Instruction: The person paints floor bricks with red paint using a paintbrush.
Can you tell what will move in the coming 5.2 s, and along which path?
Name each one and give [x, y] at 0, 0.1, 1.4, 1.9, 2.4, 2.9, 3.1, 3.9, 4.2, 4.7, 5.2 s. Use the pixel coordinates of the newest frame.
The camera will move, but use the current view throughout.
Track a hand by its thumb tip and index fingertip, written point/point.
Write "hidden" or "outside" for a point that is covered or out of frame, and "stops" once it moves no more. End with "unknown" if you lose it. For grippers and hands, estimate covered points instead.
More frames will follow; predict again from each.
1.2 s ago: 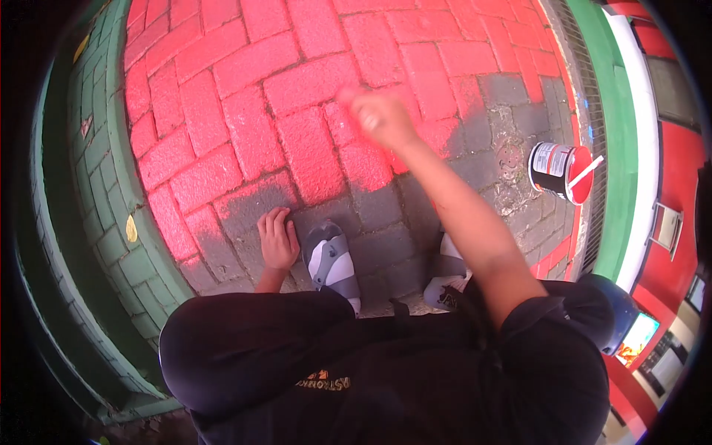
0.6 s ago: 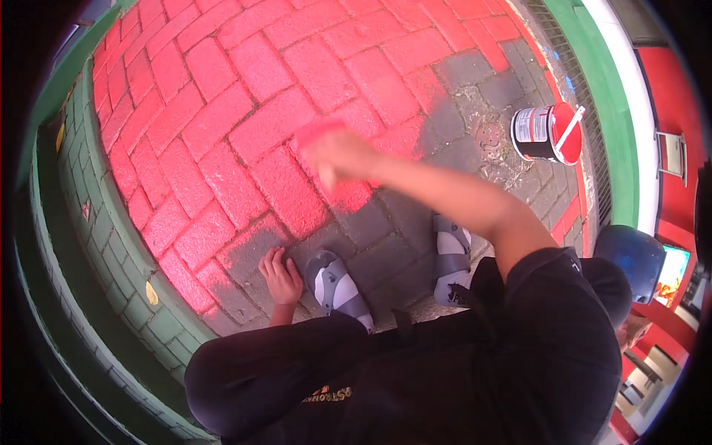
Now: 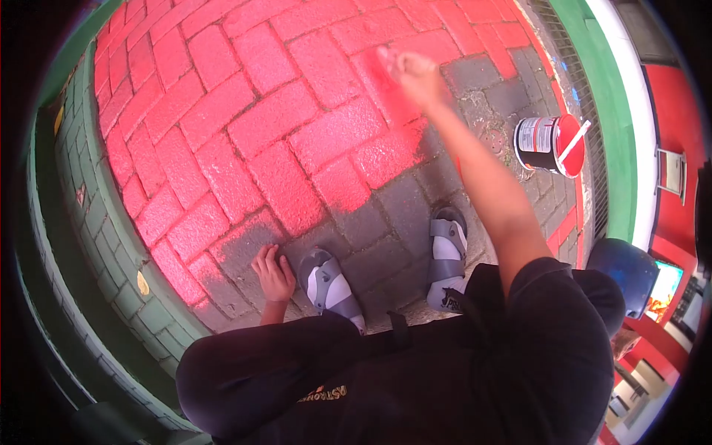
paintbrush with wooden handle: [394, 63] [387, 126] [433, 134] [464, 129] [464, 123] [416, 170] [468, 123] [355, 196] [371, 253] [371, 253] [341, 188]
right hand: [387, 72]/[388, 79] [386, 128]/[398, 137] [429, 138]/[423, 139] [448, 129]/[448, 128] [451, 121]/[456, 128] [427, 172]/[431, 174] [460, 124]/[465, 131] [358, 211]/[356, 211] [380, 255]/[380, 256] [378, 264]/[379, 261] [349, 198]/[346, 200]

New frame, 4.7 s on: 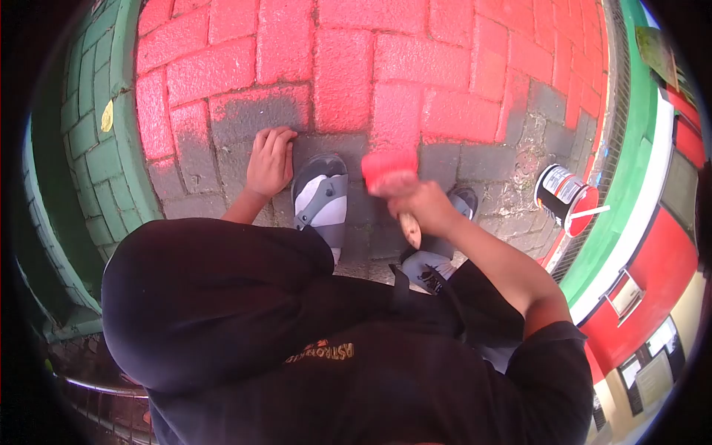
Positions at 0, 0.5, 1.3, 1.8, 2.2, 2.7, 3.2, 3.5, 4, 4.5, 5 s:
paintbrush with wooden handle: [398, 192] [412, 113] [404, 187] [404, 115] [430, 61] [388, 48] [421, 55] [438, 54] [420, 95] [418, 57] [378, 51]
right hand: [400, 206]/[402, 204] [414, 127]/[409, 127] [407, 194]/[407, 194] [396, 123]/[393, 126] [433, 58]/[430, 67] [384, 45]/[384, 49] [396, 53]/[414, 60] [416, 46]/[432, 56] [399, 83]/[409, 93] [419, 48]/[423, 59] [383, 59]/[379, 48]

